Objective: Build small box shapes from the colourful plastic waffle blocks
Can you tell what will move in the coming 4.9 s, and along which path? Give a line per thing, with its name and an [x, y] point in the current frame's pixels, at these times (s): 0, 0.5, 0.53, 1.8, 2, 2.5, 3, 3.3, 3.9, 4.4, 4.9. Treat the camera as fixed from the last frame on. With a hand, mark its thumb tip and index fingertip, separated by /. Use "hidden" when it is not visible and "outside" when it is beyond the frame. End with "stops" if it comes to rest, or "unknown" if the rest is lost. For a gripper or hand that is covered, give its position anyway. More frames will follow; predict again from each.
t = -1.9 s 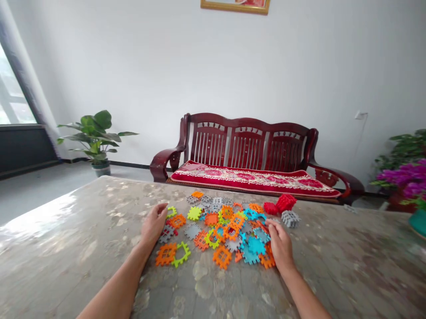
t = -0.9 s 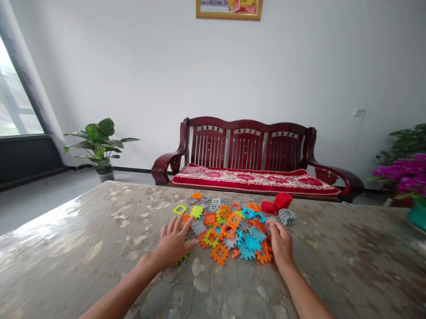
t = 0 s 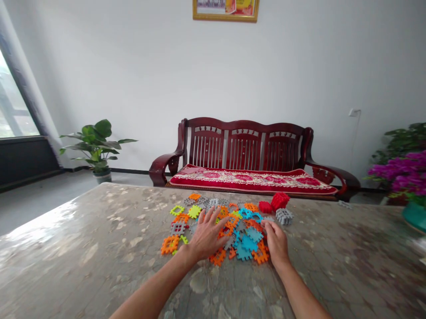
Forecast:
left hand: [227, 237]/[230, 219] [230, 230]/[231, 219] [229, 230]/[230, 219] [177, 222]/[172, 217] [179, 223]/[175, 217] stops
right hand: [266, 223]/[261, 222] [267, 222]/[261, 223] [267, 222]/[261, 223] [267, 223]/[261, 222] [267, 223]/[262, 222] [264, 223]/[262, 222] [256, 229]/[255, 222] [256, 226]/[255, 222] [260, 224]/[258, 223] [260, 227]/[258, 224] [247, 229]/[244, 220]

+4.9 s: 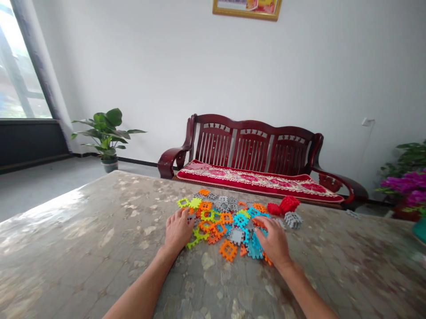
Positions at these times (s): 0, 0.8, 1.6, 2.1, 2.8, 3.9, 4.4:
small red waffle block piece: hidden hidden [235, 209] hidden hidden [258, 221] [258, 220]
right hand: [258, 228]/[255, 220] [229, 223]/[227, 212] [234, 209]/[230, 204] [230, 218]/[228, 219] [229, 219]/[226, 219] [265, 221]/[262, 219] [264, 225]/[262, 220]

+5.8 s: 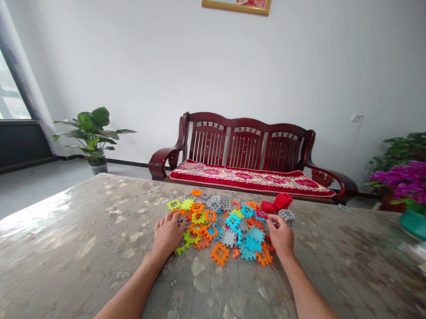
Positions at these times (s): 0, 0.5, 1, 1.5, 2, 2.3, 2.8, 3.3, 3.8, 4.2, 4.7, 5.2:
small red waffle block piece: [262, 217] [272, 211] [267, 204] stops
right hand: [268, 220]/[267, 217] [277, 216]/[276, 215] [274, 206]/[272, 206] [275, 207]/[272, 207] [254, 217]/[252, 214] [245, 225]/[244, 217] [241, 225]/[238, 216] [239, 224]/[231, 216] [235, 228]/[228, 230] [231, 231]/[228, 225] [226, 230]/[230, 225] [228, 234]/[227, 225]

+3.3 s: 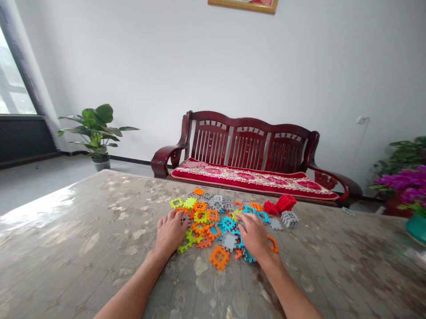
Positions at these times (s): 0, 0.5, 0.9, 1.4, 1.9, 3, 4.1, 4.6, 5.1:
flat red waffle tile: hidden [234, 229] [231, 228] [230, 226] [230, 225] [255, 218] [270, 203] stops
right hand: [241, 225]/[234, 216] [238, 229]/[231, 230] [234, 231]/[230, 226] [229, 230]/[232, 225] [231, 234]/[230, 225] [261, 216]/[257, 210] [268, 205]/[275, 200] [270, 206]/[277, 202] [266, 214]/[264, 210]

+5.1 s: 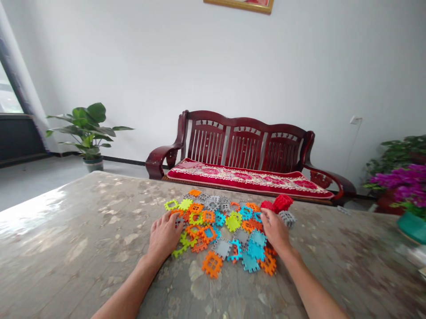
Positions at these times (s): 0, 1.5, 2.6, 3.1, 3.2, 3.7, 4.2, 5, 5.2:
left hand: [180, 222]/[179, 215] [180, 222]/[178, 215] [178, 220]/[178, 214] [178, 220]/[178, 214] [178, 221]/[178, 214] [178, 221]/[178, 214] [172, 215]/[174, 210] [170, 212]/[173, 208] [170, 212]/[173, 208]
right hand: [263, 214]/[261, 211] [243, 208]/[242, 204] [262, 224]/[255, 223] [252, 235]/[249, 226] [249, 237]/[247, 227] [244, 228]/[242, 220] [264, 222]/[254, 223] stops

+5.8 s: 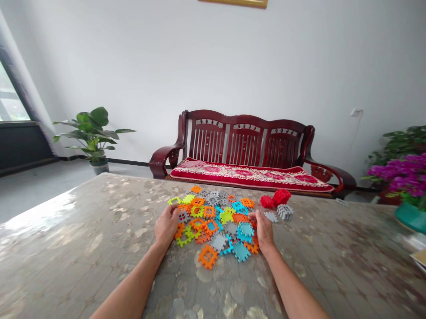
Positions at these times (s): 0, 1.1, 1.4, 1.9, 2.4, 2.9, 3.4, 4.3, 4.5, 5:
grey waffle block cube: [223, 198] [223, 198] [223, 198] [223, 198] [223, 198] [213, 198] [213, 197] [269, 221] stops
right hand: [258, 210]/[249, 216] [256, 212]/[250, 216] [254, 212]/[248, 216] [252, 214]/[248, 214] [240, 211]/[237, 207] [211, 200]/[216, 194] [213, 202]/[215, 195] [270, 227]/[271, 211] [268, 228]/[269, 212] [270, 230]/[268, 214]

